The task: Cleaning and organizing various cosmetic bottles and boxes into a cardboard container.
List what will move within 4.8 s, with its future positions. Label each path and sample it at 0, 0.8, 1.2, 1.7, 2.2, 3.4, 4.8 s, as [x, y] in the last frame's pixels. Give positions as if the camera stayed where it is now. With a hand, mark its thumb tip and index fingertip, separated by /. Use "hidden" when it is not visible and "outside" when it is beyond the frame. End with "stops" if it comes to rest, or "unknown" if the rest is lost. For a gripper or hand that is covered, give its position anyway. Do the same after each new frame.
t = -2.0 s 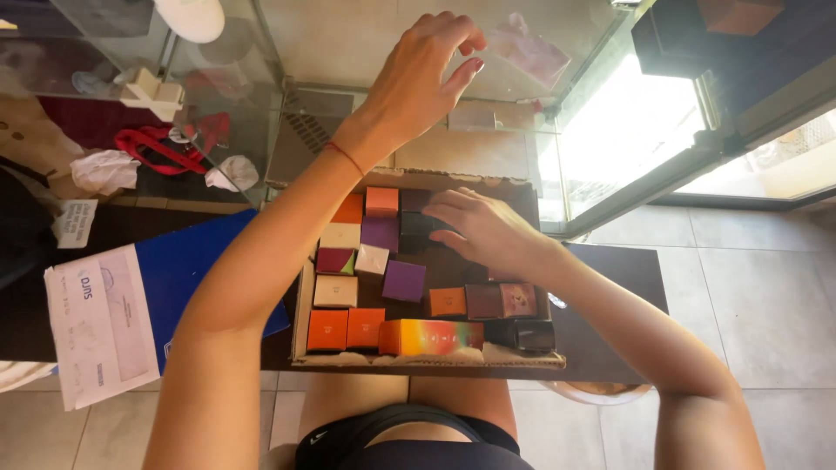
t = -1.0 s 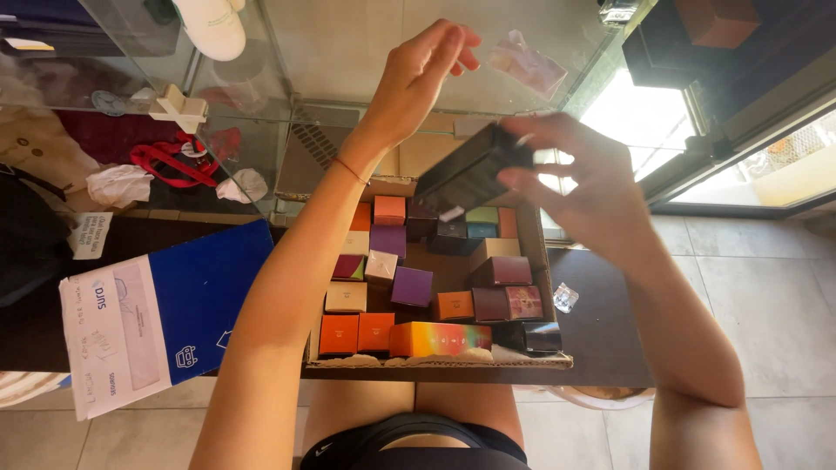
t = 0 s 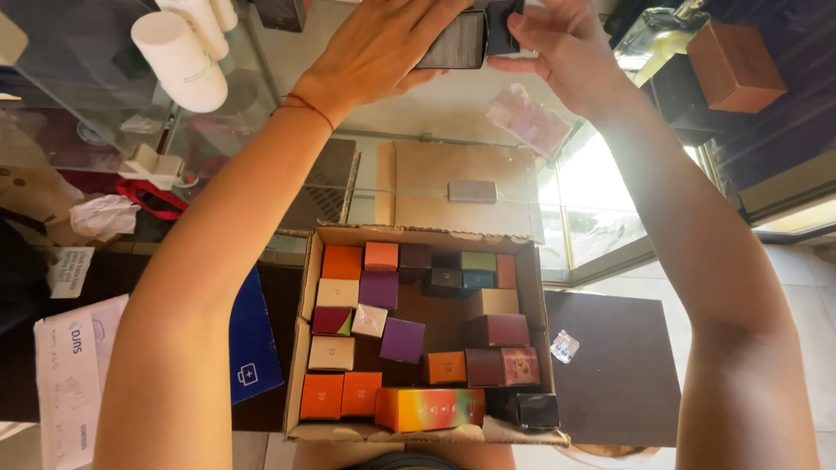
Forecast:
black Kaiak carton: [444, 40] [430, 17] [434, 20] [438, 23] [439, 31] [441, 23] [384, 12]
black cosmetic tube: hidden hidden hidden hidden hidden [507, 7] [482, 33]
white cleaning wipe: [529, 120] [529, 120] [529, 120] [529, 120] [529, 120] [529, 120] [502, 120]
left hand: [442, 70]/outside [429, 53]/outside [430, 58]/outside [419, 55]/outside [432, 67]/outside [423, 56]/outside [470, 12]/[489, 37]
right hand: [508, 25]/outside [473, 34]/[485, 52] [477, 30]/outside [461, 47]/[476, 25] [462, 49]/[471, 24] outside/[535, 5] [546, 136]/[491, 119]

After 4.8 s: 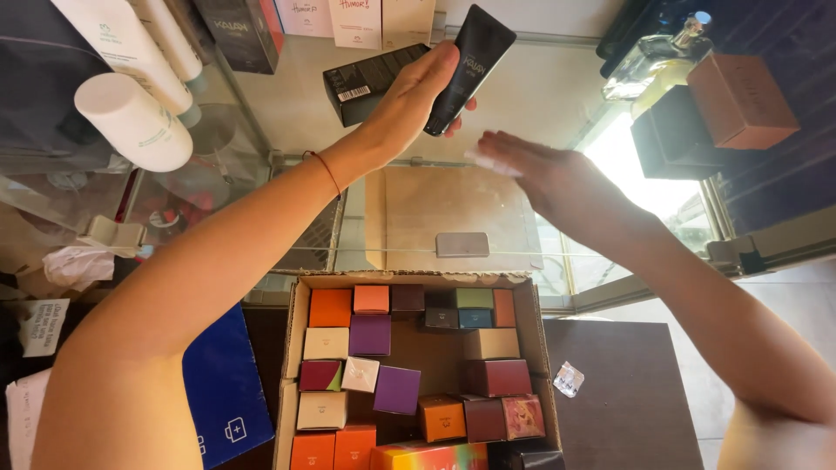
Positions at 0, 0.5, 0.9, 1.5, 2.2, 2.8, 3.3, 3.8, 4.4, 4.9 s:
black cosmetic tube: [468, 69] [455, 35] [459, 34] [446, 29] [431, 68] [445, 34] [438, 77] [427, 35] [417, 55] [418, 18]
white cleaning wipe: [494, 159] [419, 82] [413, 90] [416, 86] [451, 45] [410, 98] [455, 45] [403, 109] [431, 64] [454, 54]
left hand: [453, 50]/[476, 72] [387, 9]/[471, 28] outside/[474, 44] [385, 1]/[466, 13] [426, 14]/[451, 54] [422, 12]/[457, 27] [441, 16]/[462, 72] outside/[453, 51] [415, 4]/[446, 35] [423, 5]/outside
right hand: [541, 173]/[481, 157] [429, 99]/[406, 71] [445, 84]/[408, 79] [444, 83]/[408, 79] [495, 52]/[453, 35] [423, 100]/[400, 90] [494, 61]/[456, 31] [423, 116]/[396, 101] [461, 70]/[424, 61] [502, 75]/[458, 39]

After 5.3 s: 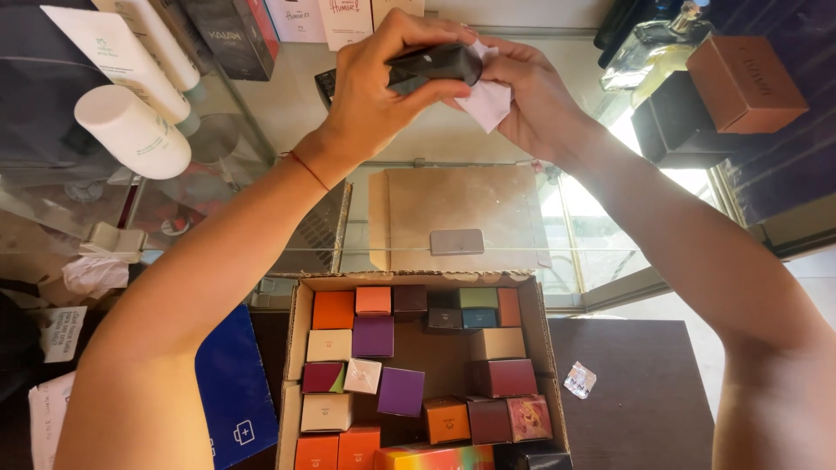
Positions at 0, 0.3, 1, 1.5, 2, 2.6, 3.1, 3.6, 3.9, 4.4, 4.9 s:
black Kaiak carton: [328, 87] [328, 87] [328, 87] [328, 87] [328, 87] [407, 70] [411, 62] [415, 55] [418, 50] [424, 61] [424, 56]
black cosmetic tube: [435, 68] [448, 90] [447, 83] [446, 60] [494, 20] [489, 26] [504, 20] [485, 38] hidden hidden hidden
white cleaning wipe: [487, 97] [494, 115] [500, 91] [522, 58] [596, 14] [576, 24] [594, 21] [563, 27] [516, 63] [512, 65] [497, 74]
left hand: [473, 87]/[450, 40] [463, 96]/[461, 77] [475, 107]/[467, 67] [462, 92]/[452, 8] [434, 41]/[412, 17] [408, 88]/[414, 41] [414, 89]/[430, 9] unknown
right hand: [471, 72]/[458, 59] [472, 90]/[449, 103] [469, 67]/[482, 74] [481, 45]/[474, 29] outside/[603, 24] outside/[579, 50] outside/[598, 47] outside/[536, 46] [472, 51]/[472, 36] [465, 50]/[493, 25] [471, 53]/[462, 13]

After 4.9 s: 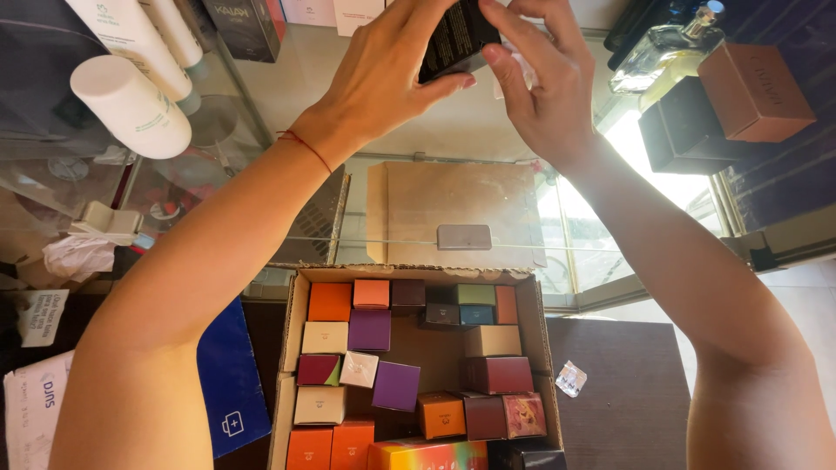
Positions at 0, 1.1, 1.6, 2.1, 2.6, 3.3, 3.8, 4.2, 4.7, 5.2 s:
black Kaiak carton: [452, 44] [470, 61] [455, 52] [428, 67] [412, 36] [432, 65] [445, 38] [435, 74] [404, 34] [408, 28]
white cleaning wipe: [520, 68] [540, 18] [511, 37] [449, 51] [430, 84] [458, 28] [449, 65] [479, 26] [437, 73] [451, 71]
left hand: [471, 79]/outside [495, 103]/[487, 24] [486, 71]/outside outside outside outside/[476, 27] outside/[468, 38] [455, 6]/[475, 52] outside outside/[450, 23]
right hand: [495, 45]/[489, 3] [522, 8]/outside [519, 39]/[498, 24] [466, 82]/[420, 79] [443, 100]/[427, 99] [488, 53]/[454, 33] [428, 105]/[409, 104] [512, 57]/[479, 27] [448, 95]/[414, 78] [405, 118]/[378, 107]

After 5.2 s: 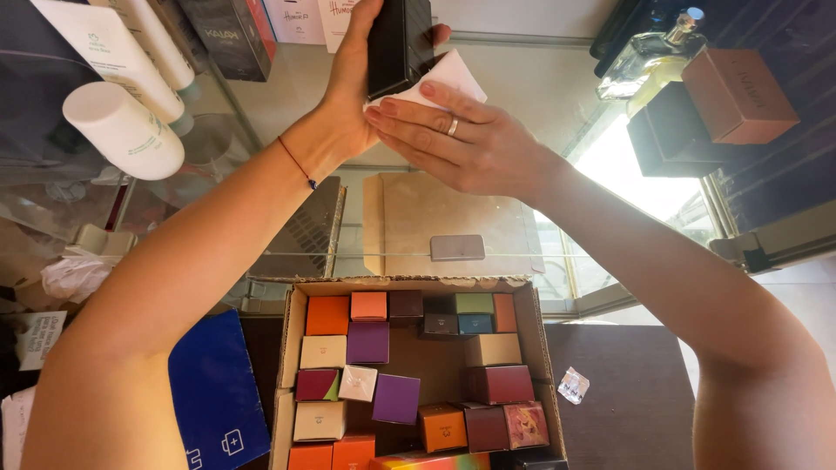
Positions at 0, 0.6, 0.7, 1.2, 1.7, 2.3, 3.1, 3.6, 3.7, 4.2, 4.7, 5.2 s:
black Kaiak carton: [398, 46] [418, 61] [414, 61] [471, 44] [455, 35] [448, 44] stops
white cleaning wipe: [441, 86] [486, 78] [492, 78] [513, 74] [505, 74] [494, 74] [454, 51] [495, 97] [519, 144] [516, 288] [492, 278] [507, 303]
dark plum carton: [405, 305] [405, 305] [405, 305] [405, 305] [405, 305] [405, 305] [405, 305] [405, 305] [405, 305] [413, 308] [425, 321] [458, 250]
left hand: outside/[439, 39] outside [444, 32]/[420, 6] [438, 58]/[410, 21] [425, 75]/[411, 19] [450, 80]/[428, 27] [441, 58]/[443, 26] [434, 58]/[426, 61] [462, 136]/[446, 121] [381, 311]/[409, 302] [398, 324]/[409, 323] [479, 250]/[463, 173]
right hand: [398, 133]/[371, 123] [492, 104]/[465, 100] [433, 109]/[459, 69] [473, 50]/[498, 42] [458, 45]/[490, 66] outside/[485, 19] [437, 43]/[450, 33] [486, 91]/[500, 44] [513, 141]/[525, 129] [530, 278]/[520, 257] [517, 277]/[478, 282] [453, 296]/[450, 219]

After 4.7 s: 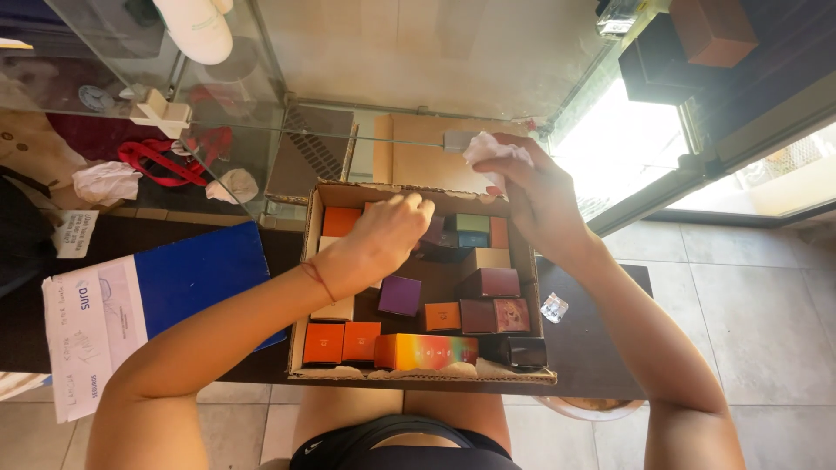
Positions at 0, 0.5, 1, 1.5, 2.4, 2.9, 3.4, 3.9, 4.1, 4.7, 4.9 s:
white cleaning wipe: [494, 155] [508, 141] [503, 76] [498, 1] stops
dark plum carton: [428, 227] [472, 103] [465, 14] outside outside outside [447, 0] [448, 17] [451, 15] outside outside
left hand: [404, 233]/[414, 231] [488, 106]/[482, 26] [441, 53]/outside [439, 8]/outside [421, 28]/outside [455, 21]/outside [446, 34]/outside [440, 43]/outside [437, 45]/outside [440, 21]/outside [446, 18]/outside
right hand: [513, 174]/[480, 171] [464, 151]/[464, 92] outside outside outside outside outside [467, 25]/outside [469, 24]/outside outside outside

